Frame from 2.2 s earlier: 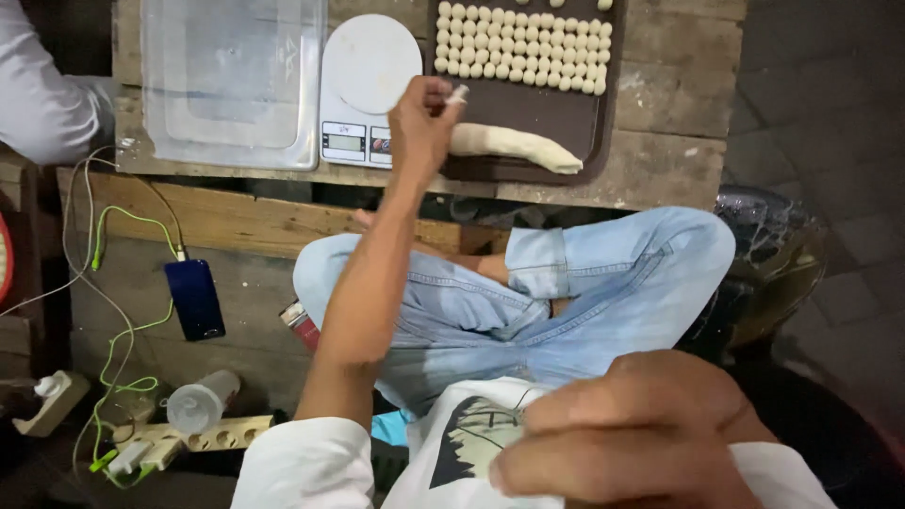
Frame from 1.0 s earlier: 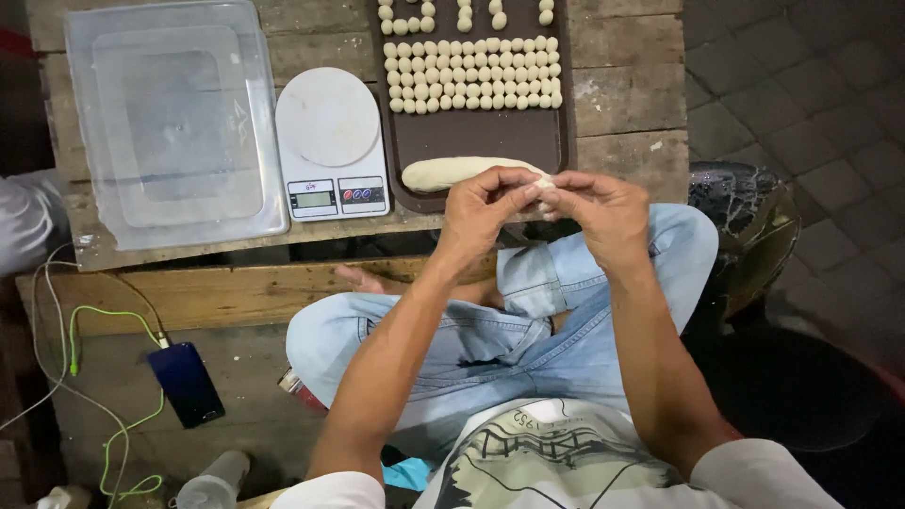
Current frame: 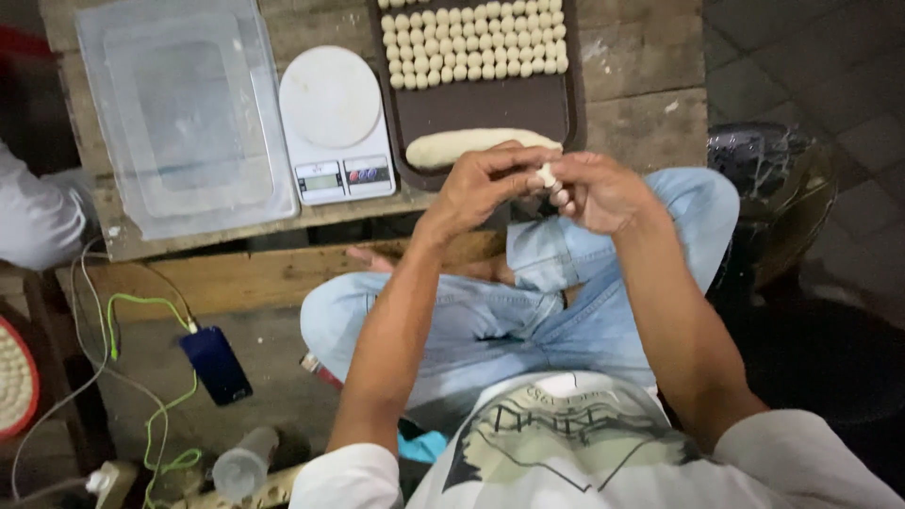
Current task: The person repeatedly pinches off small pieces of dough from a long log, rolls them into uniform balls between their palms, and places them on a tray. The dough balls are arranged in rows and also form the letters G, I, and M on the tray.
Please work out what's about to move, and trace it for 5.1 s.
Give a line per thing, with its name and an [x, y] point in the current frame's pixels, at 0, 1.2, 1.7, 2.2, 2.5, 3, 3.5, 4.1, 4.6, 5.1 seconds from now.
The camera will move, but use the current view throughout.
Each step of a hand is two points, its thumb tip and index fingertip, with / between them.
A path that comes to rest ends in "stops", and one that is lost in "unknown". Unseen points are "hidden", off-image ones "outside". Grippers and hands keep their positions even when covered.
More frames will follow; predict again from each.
small dough ball: [547, 177] hidden hidden hidden [435, 108] [412, 86] [391, 66] stops
small dough ball: hidden hidden hidden hidden hidden hidden hidden [547, 121] [443, 99] [473, 107]
left hand: [543, 173]/[549, 146] [472, 169]/[491, 89] [408, 132]/[473, 97] [498, 152]/[505, 134] [444, 111]/[443, 96] [388, 80]/[383, 69] [466, 98]/[466, 72] [523, 130]/[526, 111] [448, 103]/[446, 95] [319, 68]/[307, 54]
right hand: [553, 161]/[548, 164] [462, 217]/[454, 127] [419, 244]/[409, 154] [495, 137]/[493, 67] [604, 128]/[622, 75] [594, 116]/[601, 86] [537, 131]/[542, 105] [547, 124]/[552, 108] [533, 128]/[533, 110] [540, 155]/[536, 148]

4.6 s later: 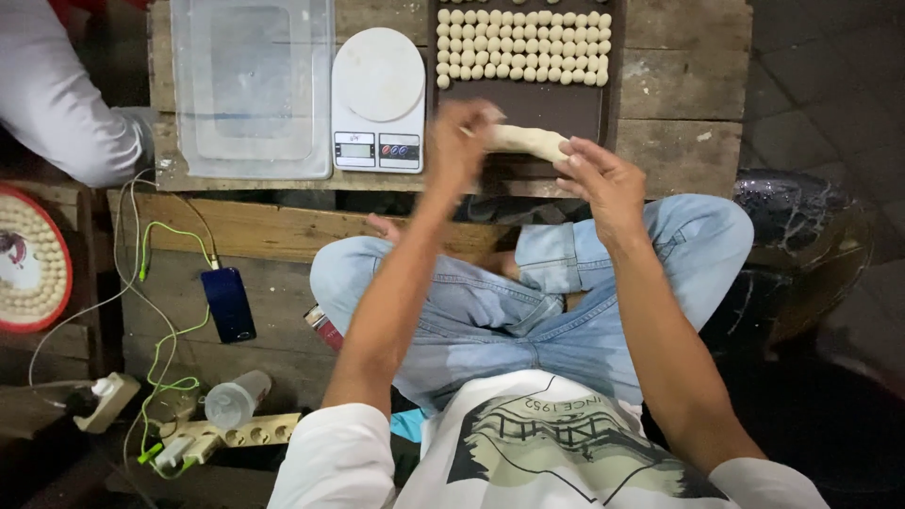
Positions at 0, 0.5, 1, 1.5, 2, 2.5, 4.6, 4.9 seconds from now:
small dough ball: [488, 116] [515, 128] [543, 142] [558, 155] [559, 165] [552, 159] hidden hidden
left hand: [491, 121]/[492, 113] [378, 68]/[370, 53] [533, 135]/[529, 130] [556, 151]/[557, 160] [548, 161]/[551, 161] [553, 165]/[554, 153] [540, 157]/[566, 154] [544, 173]/[533, 115]
right hand: [569, 159]/[572, 141] [572, 185]/[569, 178] [546, 162]/[562, 145] [558, 163]/[568, 152] [559, 170]/[568, 156] [553, 173]/[561, 154] [518, 155]/[497, 94] [493, 158]/[529, 79]

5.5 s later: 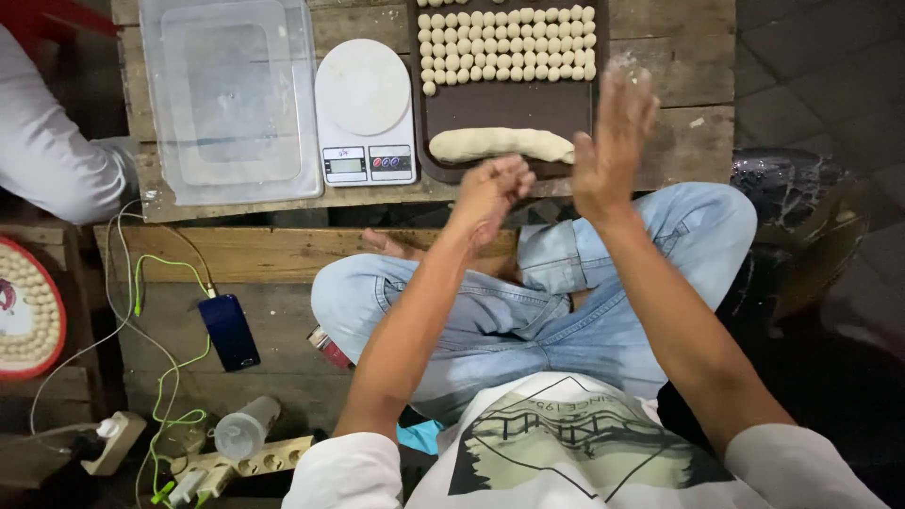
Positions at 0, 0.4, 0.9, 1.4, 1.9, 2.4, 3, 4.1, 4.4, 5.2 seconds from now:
small dough ball: hidden hidden hidden hidden [562, 161] [566, 156] [368, 88] [382, 95] [382, 95] [480, 131]
left hand: [519, 174]/[521, 159] [440, 97]/[433, 66] [430, 103]/[429, 85] [497, 142]/[510, 116] [545, 160]/[554, 147] [541, 167]/[542, 139] [371, 93]/[368, 83] [540, 159]/[542, 150] [543, 163]/[544, 150] [491, 140]/[487, 132]
right hand: [581, 131]/[612, 75] [598, 160]/[617, 127] [588, 162]/[607, 133] [558, 166]/[564, 145] [559, 162]/[567, 153] [581, 161]/[578, 147] [587, 166]/[581, 153] [559, 161]/[565, 154] [554, 155]/[544, 151] [527, 172]/[535, 146]

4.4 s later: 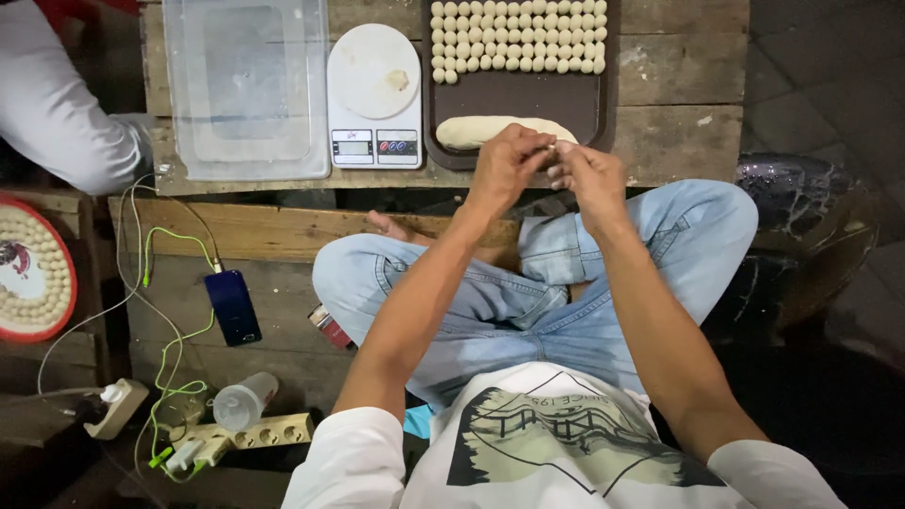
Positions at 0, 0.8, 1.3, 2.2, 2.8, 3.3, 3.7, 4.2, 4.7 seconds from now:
small dough ball: [397, 79] [492, 120] [554, 151] [569, 141] [578, 153] hidden hidden hidden hidden
left hand: [554, 156]/[555, 143] [503, 130]/[499, 122] [549, 143]/[547, 136] [561, 137]/[565, 144] [571, 144]/[573, 152] [575, 153]/[592, 137] [537, 115]/[588, 117] [529, 117]/[572, 118] [532, 115]/[567, 117]
right hand: [565, 148]/[555, 144] [537, 162]/[547, 137] [560, 160]/[567, 145] [570, 143]/[578, 129] [580, 156]/[585, 140] [579, 141]/[587, 78] [556, 131]/[529, 76] [498, 135]/[543, 45] [460, 153]/[494, 74]

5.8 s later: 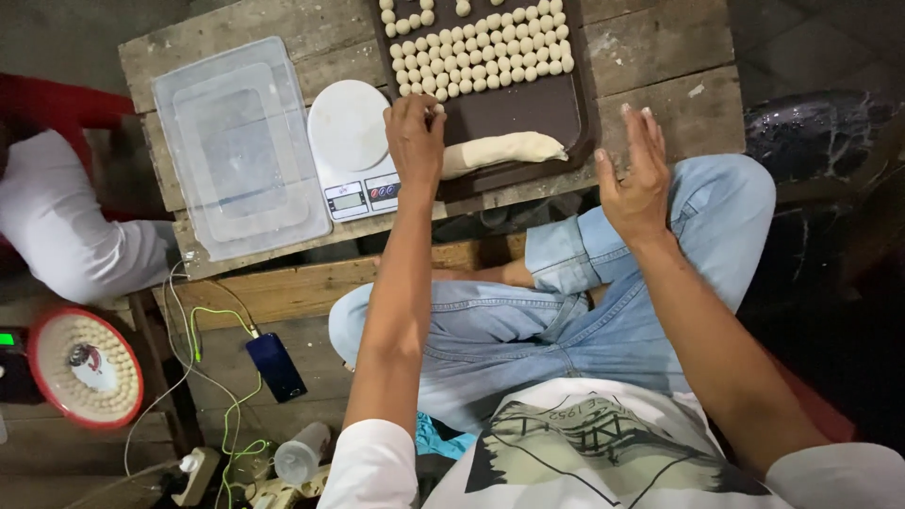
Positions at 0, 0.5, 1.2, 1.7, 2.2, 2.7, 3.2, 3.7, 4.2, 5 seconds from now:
small dough ball: hidden hidden [569, 159] [573, 162] [372, 140] [382, 137] [556, 193] [564, 191] [561, 240] hidden
left hand: [437, 114]/[433, 102] [443, 114]/[434, 100] [552, 173]/[561, 147] [569, 182]/[558, 147] [379, 144]/[360, 118] [396, 140]/[390, 136] [550, 186]/[547, 181] [562, 184]/[564, 178] [562, 223]/[563, 223] [477, 212]/[507, 172]
right hand: [604, 152]/[627, 111] [589, 159]/[603, 128] [568, 154]/[568, 146] [583, 159]/[582, 146] [584, 172]/[578, 165] [565, 185]/[558, 177] [564, 194]/[571, 177] [559, 197]/[559, 187] [563, 242]/[575, 225] [503, 236]/[523, 144]

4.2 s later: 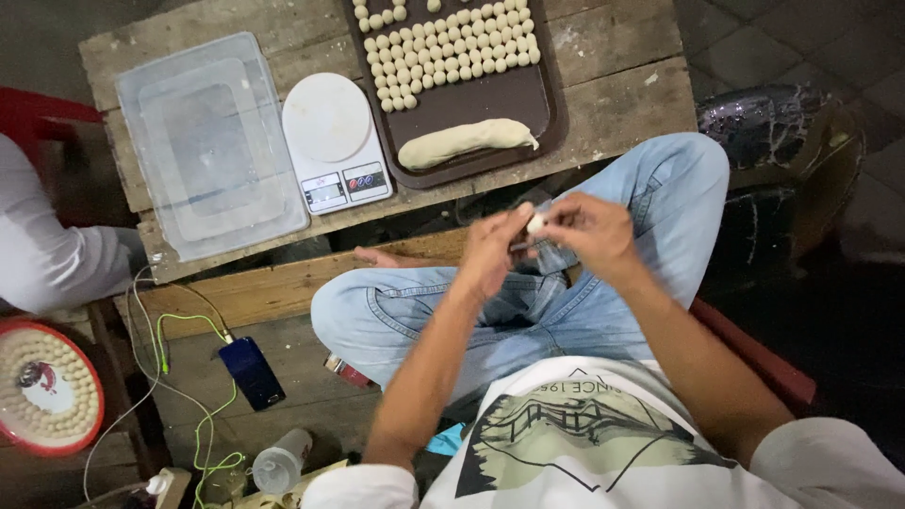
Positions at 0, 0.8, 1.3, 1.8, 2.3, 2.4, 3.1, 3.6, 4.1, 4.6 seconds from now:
small dough ball: [536, 225] hidden hidden [467, 198] [408, 127] [409, 126] [393, 111] stops
left hand: [536, 211]/[536, 213] [456, 199]/[482, 161] [500, 202]/[514, 178] [471, 196]/[469, 184] [412, 137]/[404, 126] [410, 138]/[405, 126] [346, 224]/[332, 213] [402, 423]/[357, 415] [392, 410]/[364, 398] [396, 405]/[375, 388]
right hand: [538, 229]/[548, 211] [483, 214]/[498, 126] [465, 212]/[476, 161] [502, 157]/[493, 104] [559, 104]/[549, 76] [561, 102]/[550, 75] [526, 134]/[526, 114] [510, 134]/[510, 118] [518, 131]/[516, 113] [514, 128]/[513, 109]

